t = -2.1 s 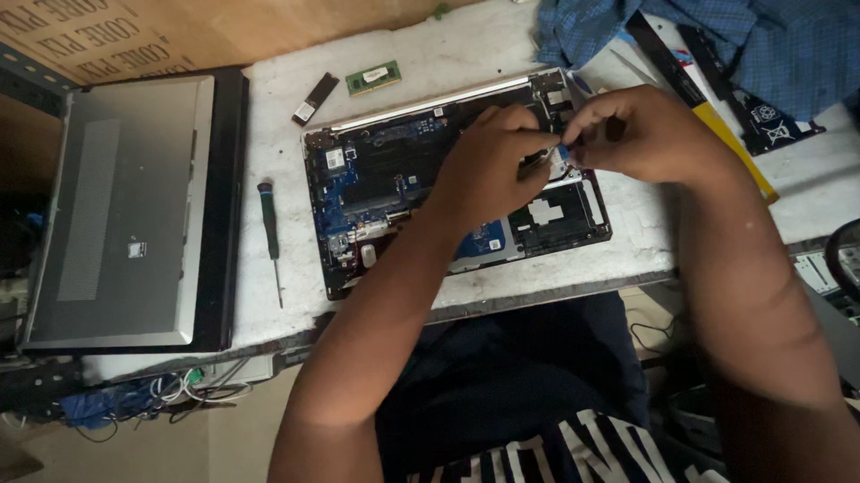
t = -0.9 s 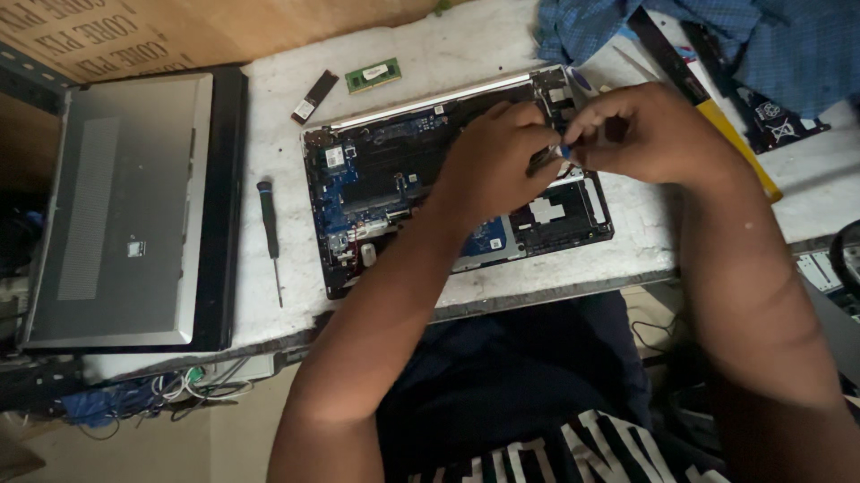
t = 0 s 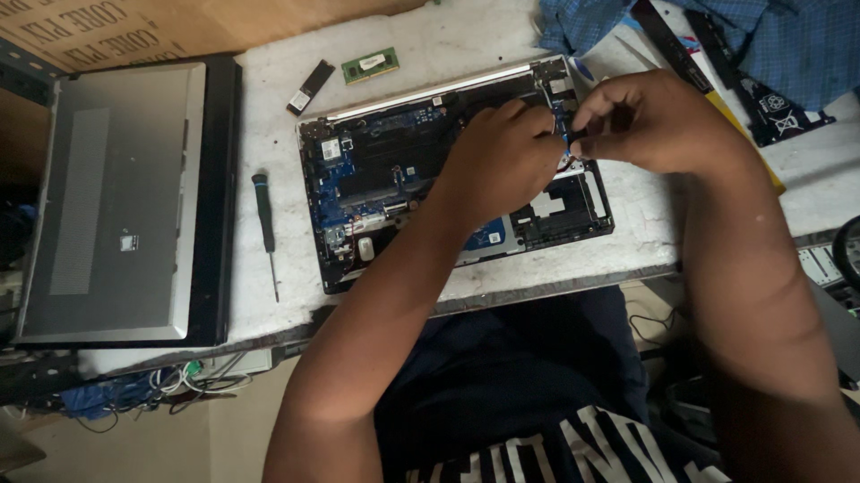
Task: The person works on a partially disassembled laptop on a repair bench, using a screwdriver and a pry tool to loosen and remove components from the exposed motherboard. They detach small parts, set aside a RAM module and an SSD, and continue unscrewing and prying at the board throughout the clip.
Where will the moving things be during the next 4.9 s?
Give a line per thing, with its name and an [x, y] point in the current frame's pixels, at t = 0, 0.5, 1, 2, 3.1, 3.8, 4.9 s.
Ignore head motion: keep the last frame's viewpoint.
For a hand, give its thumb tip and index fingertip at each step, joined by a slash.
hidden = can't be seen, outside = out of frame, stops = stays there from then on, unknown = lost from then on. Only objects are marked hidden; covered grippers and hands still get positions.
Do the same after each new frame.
left hand: [554, 160]/[548, 159] [548, 158]/[545, 155] [551, 161]/[554, 147] [551, 160]/[549, 158] [550, 160]/[550, 154] [543, 174]/[554, 149] [553, 166]/[562, 139]

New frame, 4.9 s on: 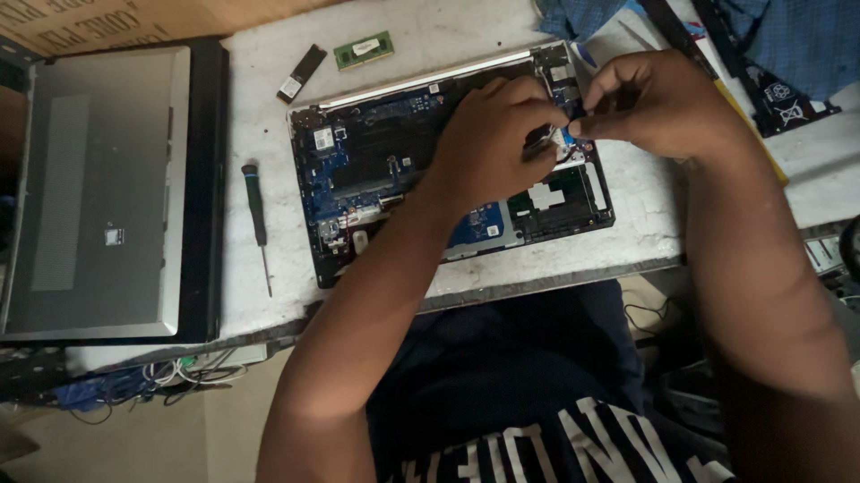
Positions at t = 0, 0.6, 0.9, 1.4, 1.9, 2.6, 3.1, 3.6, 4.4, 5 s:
left hand: [552, 156]/[562, 128] [553, 151]/[556, 128] [552, 154]/[554, 127] [552, 154]/[553, 127] [549, 153]/[554, 128] [543, 159]/[544, 152] [539, 163]/[551, 150] [538, 162]/[549, 151] [541, 168]/[550, 152] [540, 170]/[558, 142]

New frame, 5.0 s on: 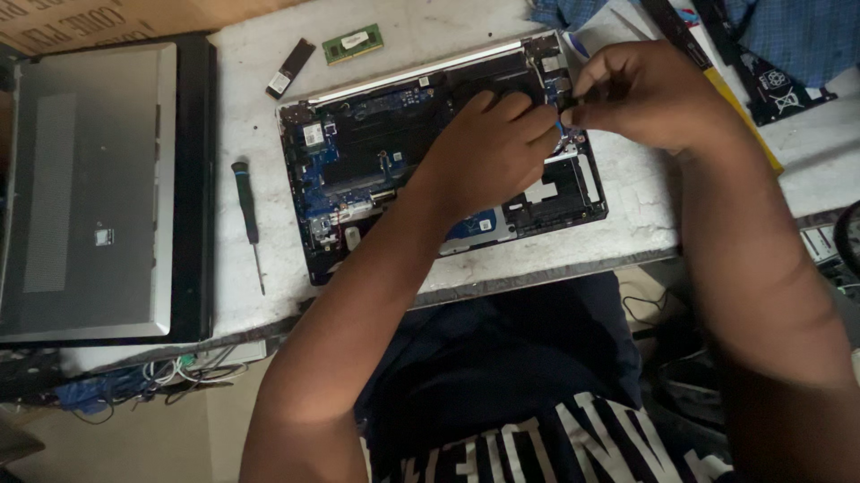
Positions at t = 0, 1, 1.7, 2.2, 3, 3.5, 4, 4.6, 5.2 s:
green-and-black precision screwdriver: [251, 224] [251, 224] [251, 224] [251, 224] [251, 224] [251, 224] [251, 224] [256, 215] [600, 208]
left hand: [535, 162]/[552, 134] [547, 146]/[559, 128] [542, 150]/[553, 138] [531, 154]/[544, 141] [546, 150]/[549, 122] [546, 145]/[552, 127] [521, 109]/[512, 79] [257, 230]/[254, 223] [562, 182]/[569, 144]
right hand: [574, 119]/[577, 104] [569, 119]/[578, 103] [566, 120]/[578, 103] [563, 122]/[575, 105] [569, 128]/[575, 106] [609, 72]/[615, 68] [624, 47]/[640, 49] [654, 44]/[666, 42] [618, 241]/[628, 210]

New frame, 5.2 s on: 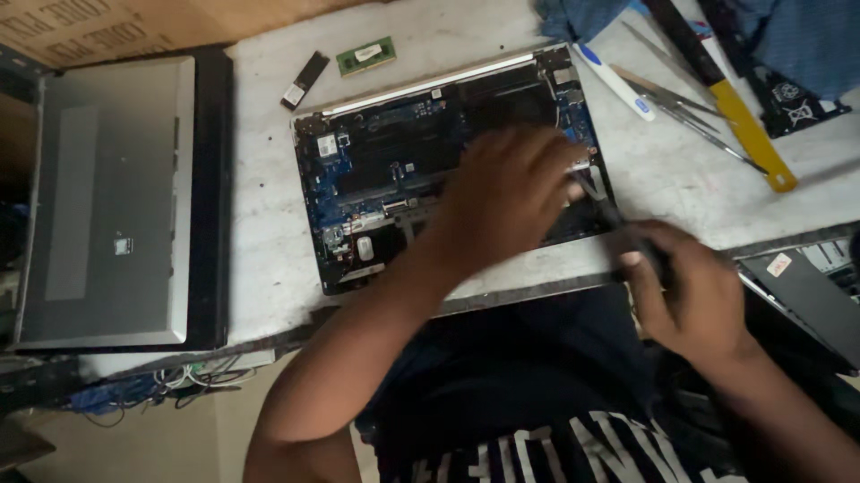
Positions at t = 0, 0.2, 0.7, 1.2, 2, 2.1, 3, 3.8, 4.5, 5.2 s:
green-and-black precision screwdriver: [611, 219] [641, 217] [619, 212] [619, 209] [611, 207] [610, 206] [611, 209] [612, 205] [612, 218] [609, 211]
left hand: [574, 193]/[581, 156] [548, 153]/[559, 122] [548, 158]/[565, 137] [544, 161]/[552, 148] [545, 168]/[557, 140] [546, 169]/[555, 141] [543, 165]/[557, 137] [555, 157]/[566, 127] [549, 163]/[559, 136] [549, 152]/[559, 134]
right hand: [629, 252]/[640, 220] [652, 240]/[661, 217] [633, 240]/[638, 216] [627, 238]/[634, 211] [613, 232]/[621, 206] [613, 229]/[621, 204] [615, 233]/[623, 212] [616, 231]/[629, 216] [615, 248]/[632, 224] [616, 237]/[624, 213]

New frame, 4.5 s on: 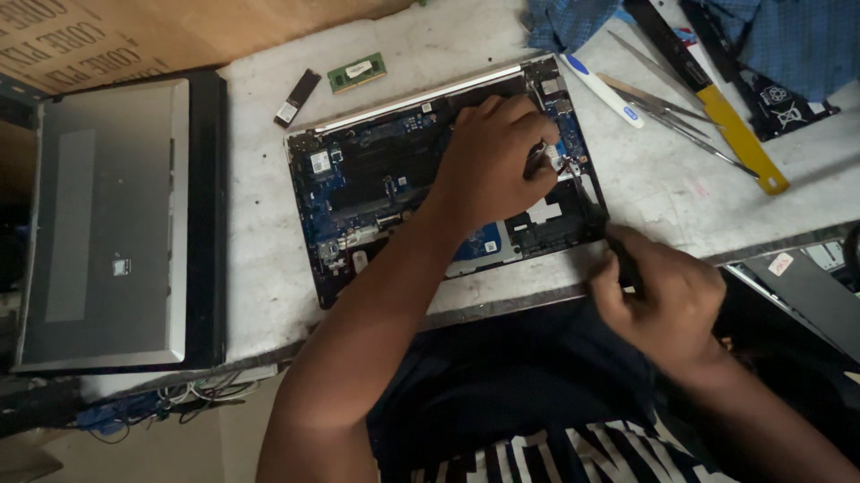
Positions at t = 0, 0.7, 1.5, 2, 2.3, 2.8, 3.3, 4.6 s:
left hand: [542, 172]/[550, 144] [541, 160]/[550, 143] [541, 175]/[545, 161] [532, 177]/[537, 166] [530, 173]/[531, 168] [538, 172]/[537, 162] [539, 169]/[542, 156] [537, 173]/[544, 162]

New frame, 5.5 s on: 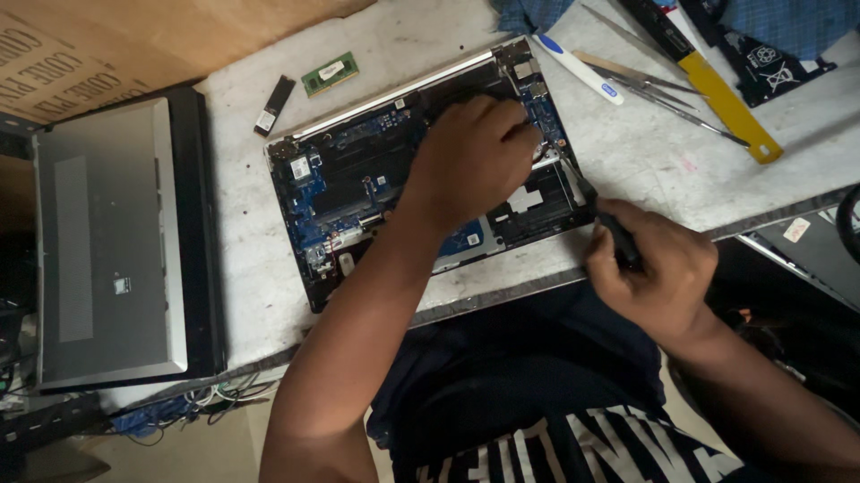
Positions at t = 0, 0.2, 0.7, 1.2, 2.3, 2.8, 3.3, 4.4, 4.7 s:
green-and-black precision screwdriver: [594, 200] [594, 199] [596, 200] [703, 253] [544, 111] [542, 104] [501, 67] [654, 40] [607, 79]
left hand: [526, 155]/[532, 139] [525, 160]/[532, 141] [524, 162]/[533, 144] [524, 148]/[534, 133] [519, 131]/[530, 95] [506, 122]/[526, 86] [482, 100]/[483, 60] [520, 137]/[524, 106] [510, 133]/[510, 120]
right hand: [600, 226]/[608, 199] [601, 226]/[606, 199] [602, 226]/[608, 198] [708, 263]/[719, 226] [729, 402]/[732, 392] [563, 265]/[562, 241] [553, 276]/[550, 245] [613, 59]/[623, 47] [570, 114]/[574, 107]

